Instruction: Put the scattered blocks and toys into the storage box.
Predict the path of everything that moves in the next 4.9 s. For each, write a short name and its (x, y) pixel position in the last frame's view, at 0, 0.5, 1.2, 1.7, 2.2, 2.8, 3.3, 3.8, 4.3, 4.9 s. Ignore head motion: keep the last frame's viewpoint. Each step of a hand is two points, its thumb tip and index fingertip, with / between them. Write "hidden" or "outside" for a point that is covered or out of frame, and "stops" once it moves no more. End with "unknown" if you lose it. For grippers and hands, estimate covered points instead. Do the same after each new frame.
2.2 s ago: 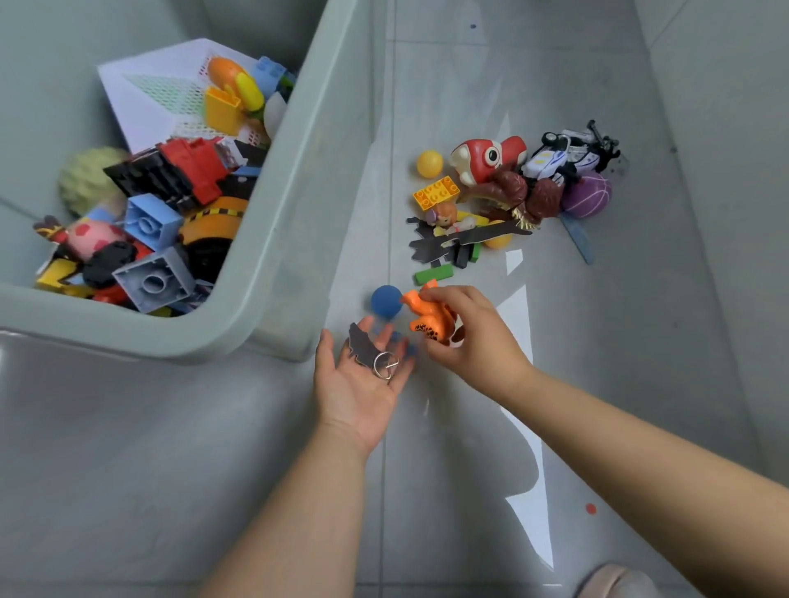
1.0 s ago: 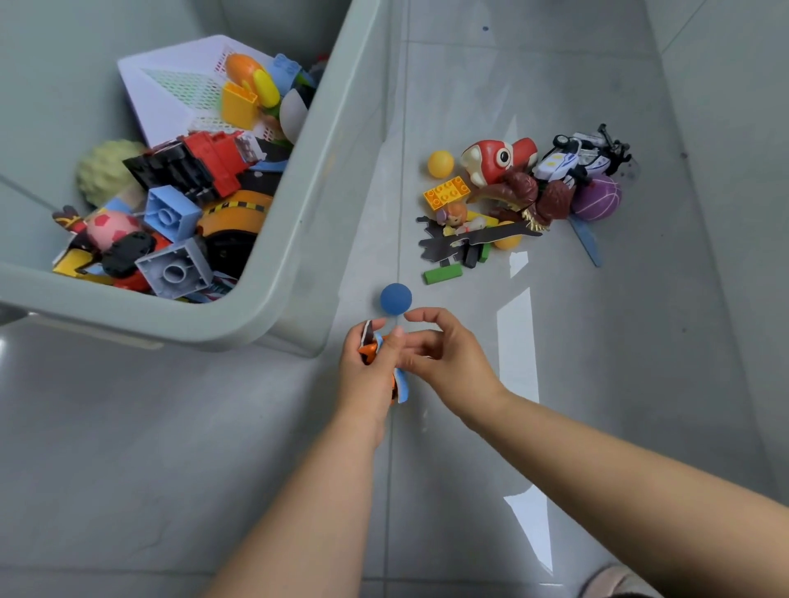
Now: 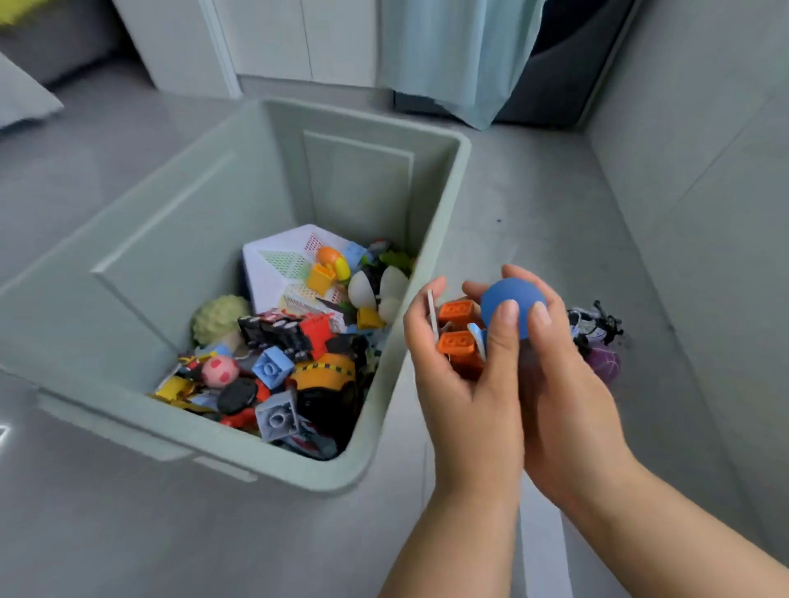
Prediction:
orange toy tiger: (457, 333) (265, 407) (313, 420) stops
blue ball: (513, 308) (332, 320) (369, 325) stops
dark red toy dinosaur: (539, 357) (539, 357) (539, 357) (539, 357) (533, 375) (470, 428) (461, 447) (463, 445) (483, 434) (359, 238)
long black cardboard sword with small toys: (505, 384) (505, 384) (505, 384) (505, 384) (494, 392) (481, 401) (489, 400) (479, 394) (495, 403) (426, 195)
left hand: (517, 309)/(461, 276) (336, 292)/(275, 282) (679, 463)/(615, 420) (566, 394)/(525, 362) (579, 382)/(529, 353) (500, 432)/(466, 392) (490, 448)/(434, 406) (495, 449)/(431, 404) (525, 431)/(465, 400) (416, 239)/(307, 206)
right hand: (521, 295)/(492, 269) (312, 273)/(281, 269) outside/(788, 383) (574, 375)/(578, 342) (561, 404)/(566, 385) (491, 412)/(490, 351) (492, 419)/(488, 368) (502, 418)/(496, 391) (525, 430)/(519, 407) (382, 253)/(397, 234)

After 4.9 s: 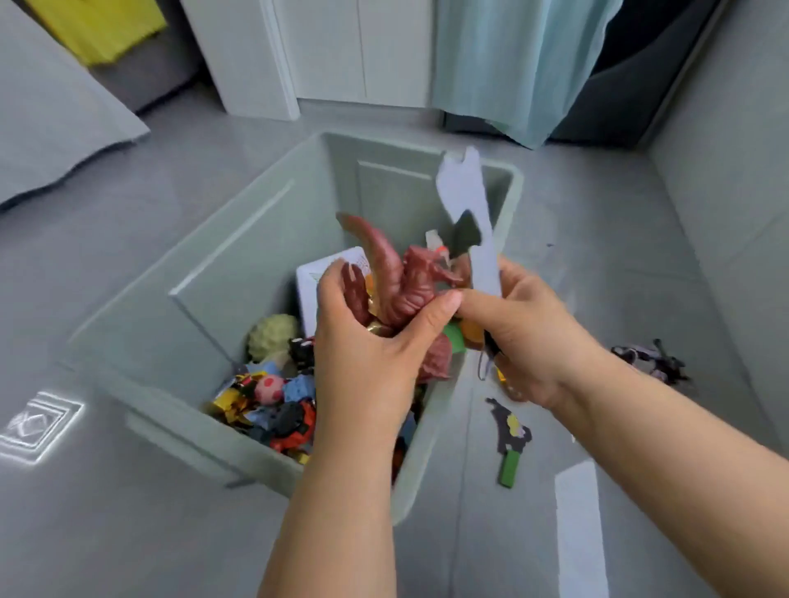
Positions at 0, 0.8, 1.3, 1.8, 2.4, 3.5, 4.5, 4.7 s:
dark red toy dinosaur: (407, 290) (267, 349) (267, 349) (267, 349) (267, 349) (267, 349) (267, 349) hidden
long black cardboard sword with small toys: (475, 247) (387, 324) stops
black and white toy motorcycle: (650, 361) (650, 361) (650, 361) (664, 379) (638, 416) (469, 260) (271, 373) (271, 373)
purple ball with white lines: (649, 404) (649, 404) (649, 404) (649, 404) (658, 410) (555, 274) (381, 378) (381, 378)
left hand: (464, 302)/(359, 253) (663, 410)/(625, 366) (618, 459)/(613, 449) (666, 403)/(621, 396) (689, 460)/(634, 436) (534, 316)/(500, 277) (664, 405)/(620, 328) (654, 463)/(616, 415)
right hand: (429, 305)/(444, 288) (685, 381)/(681, 365) (609, 403)/(609, 353) (646, 436)/(646, 398) (654, 426)/(667, 381) (528, 321)/(578, 236) (623, 409)/(627, 379) (641, 460)/(650, 435)

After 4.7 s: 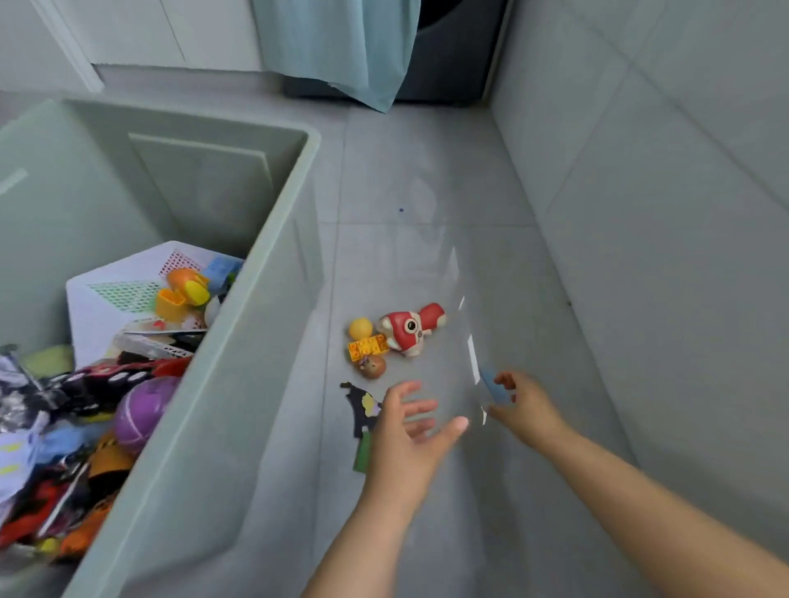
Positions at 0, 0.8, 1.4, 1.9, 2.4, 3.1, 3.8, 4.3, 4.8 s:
long flat blue strip: (496, 386) (344, 481) (344, 493) (349, 505) (346, 502) (332, 512) (346, 518) (331, 520) hidden
black and yellow flat cutout: (362, 406) (362, 406) (355, 450) (363, 464) (355, 456) (335, 471) (346, 454) (325, 465) (265, 310)
green rectangular block: (364, 451) (364, 451) (364, 451) (384, 455) (353, 477) (331, 489) (341, 475) (319, 485) (277, 341)
small orange doll head: (371, 365) (371, 365) (371, 365) (371, 365) (368, 372) (370, 375) (343, 506) (327, 509) hidden
yellow studded building brick: (367, 348) (367, 348) (367, 348) (367, 348) (367, 348) (367, 348) (367, 348) (311, 377) (358, 350)
left hand: (469, 423)/(432, 383) (365, 447)/(342, 428) (359, 448)/(328, 426) (346, 447)/(322, 425) (340, 453)/(323, 433) (292, 457)/(326, 458) (319, 438)/(325, 435) (291, 451)/(317, 452) (318, 330)/(208, 266)
right hand: (487, 410)/(496, 384) (371, 421)/(387, 385) (352, 489)/(363, 415) (378, 466)/(384, 453) (368, 387)/(364, 365) (367, 439)/(350, 392) (343, 424)/(345, 394) (294, 394)/(312, 352) (277, 405)/(271, 305)

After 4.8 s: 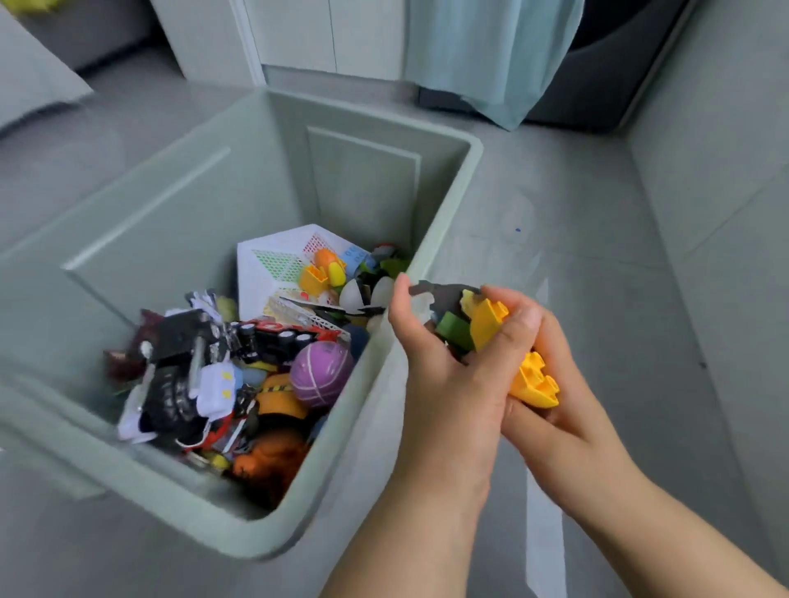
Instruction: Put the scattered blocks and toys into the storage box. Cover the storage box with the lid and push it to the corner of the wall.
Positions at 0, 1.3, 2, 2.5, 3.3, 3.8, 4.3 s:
green plastic storage box: (247, 314) (247, 314) (247, 314) (247, 314) (53, 276) outside hidden
yellow studded building brick: (515, 358) (264, 357) (264, 357) (264, 357) (264, 357) (264, 357) hidden
small yellow ball: (467, 340) (467, 340) (515, 334) (209, 301) outside hidden hidden
red and white lion figure: hidden (517, 348) (619, 361) (247, 279) outside outside hidden
left hand: (548, 328)/(421, 251) (507, 390)/(459, 342) (533, 341)/(519, 321) (206, 313)/(192, 282) outside outside outside
right hand: (466, 390)/(474, 296) (524, 370)/(531, 326) (580, 362)/(604, 357) (241, 222)/(239, 272) (158, 511)/(144, 477) (177, 510)/(169, 487) outside

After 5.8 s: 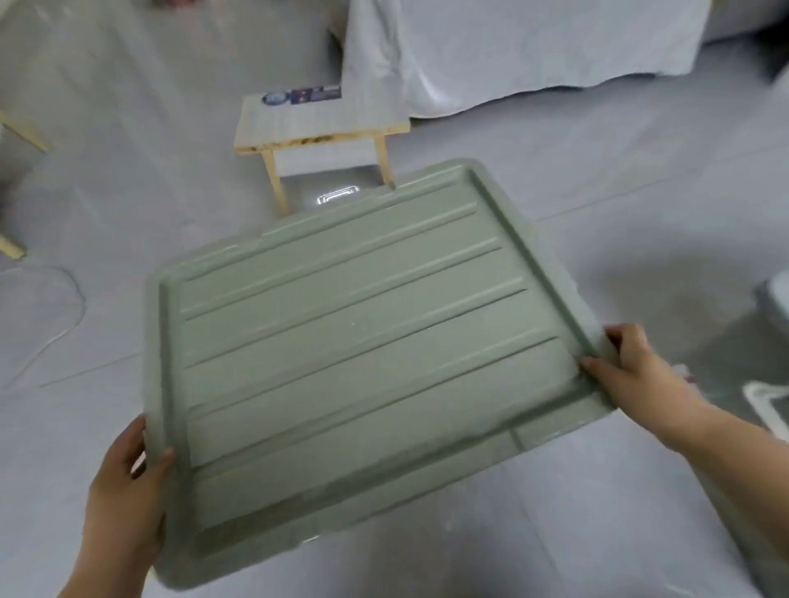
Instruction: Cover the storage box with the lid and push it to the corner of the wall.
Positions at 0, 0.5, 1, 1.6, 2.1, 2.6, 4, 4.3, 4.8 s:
green plastic storage box: (758, 419) (758, 419) (758, 419) (758, 419) (758, 419) (758, 419) (758, 419) outside outside
green ribbed box lid: (364, 364) outside outside outside outside outside outside outside outside
right hand: (581, 353)/(595, 340) outside outside outside outside outside outside outside outside

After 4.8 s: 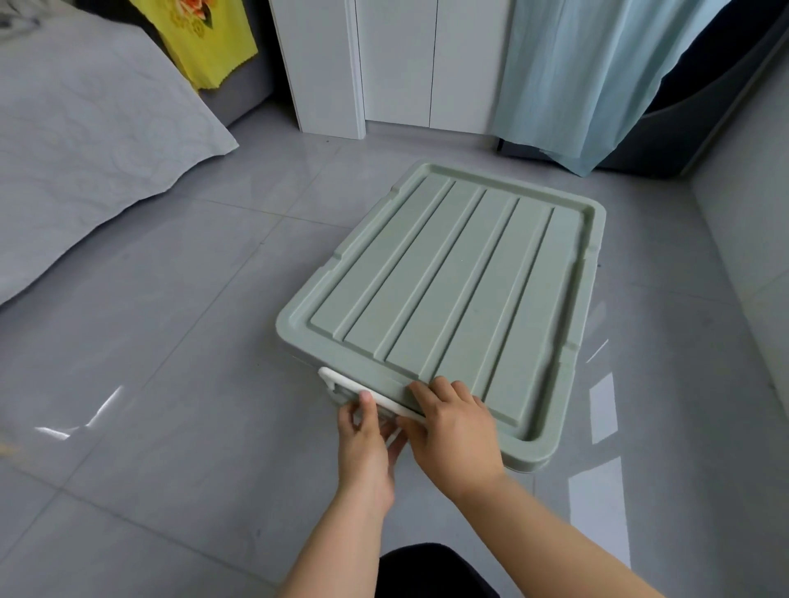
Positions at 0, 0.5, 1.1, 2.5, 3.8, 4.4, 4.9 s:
green plastic storage box: (425, 376) (426, 387) (433, 400) (405, 408) (455, 411) (444, 402) (503, 417)
green ribbed box lid: (454, 296) (445, 301) (435, 344) (415, 366) (463, 364) (457, 362) (536, 392)
left hand: (363, 388)/(371, 382) (333, 375)/(338, 368) (247, 329)/(255, 349) (239, 376)/(233, 353) (287, 355)/(270, 331) (297, 343)/(280, 319) (391, 308)/(385, 285)
right hand: (399, 436)/(412, 409) (466, 344)/(466, 335) (403, 470)/(442, 435) (601, 331)/(614, 322) (628, 337)/(638, 335) (655, 376)/(659, 396) outside

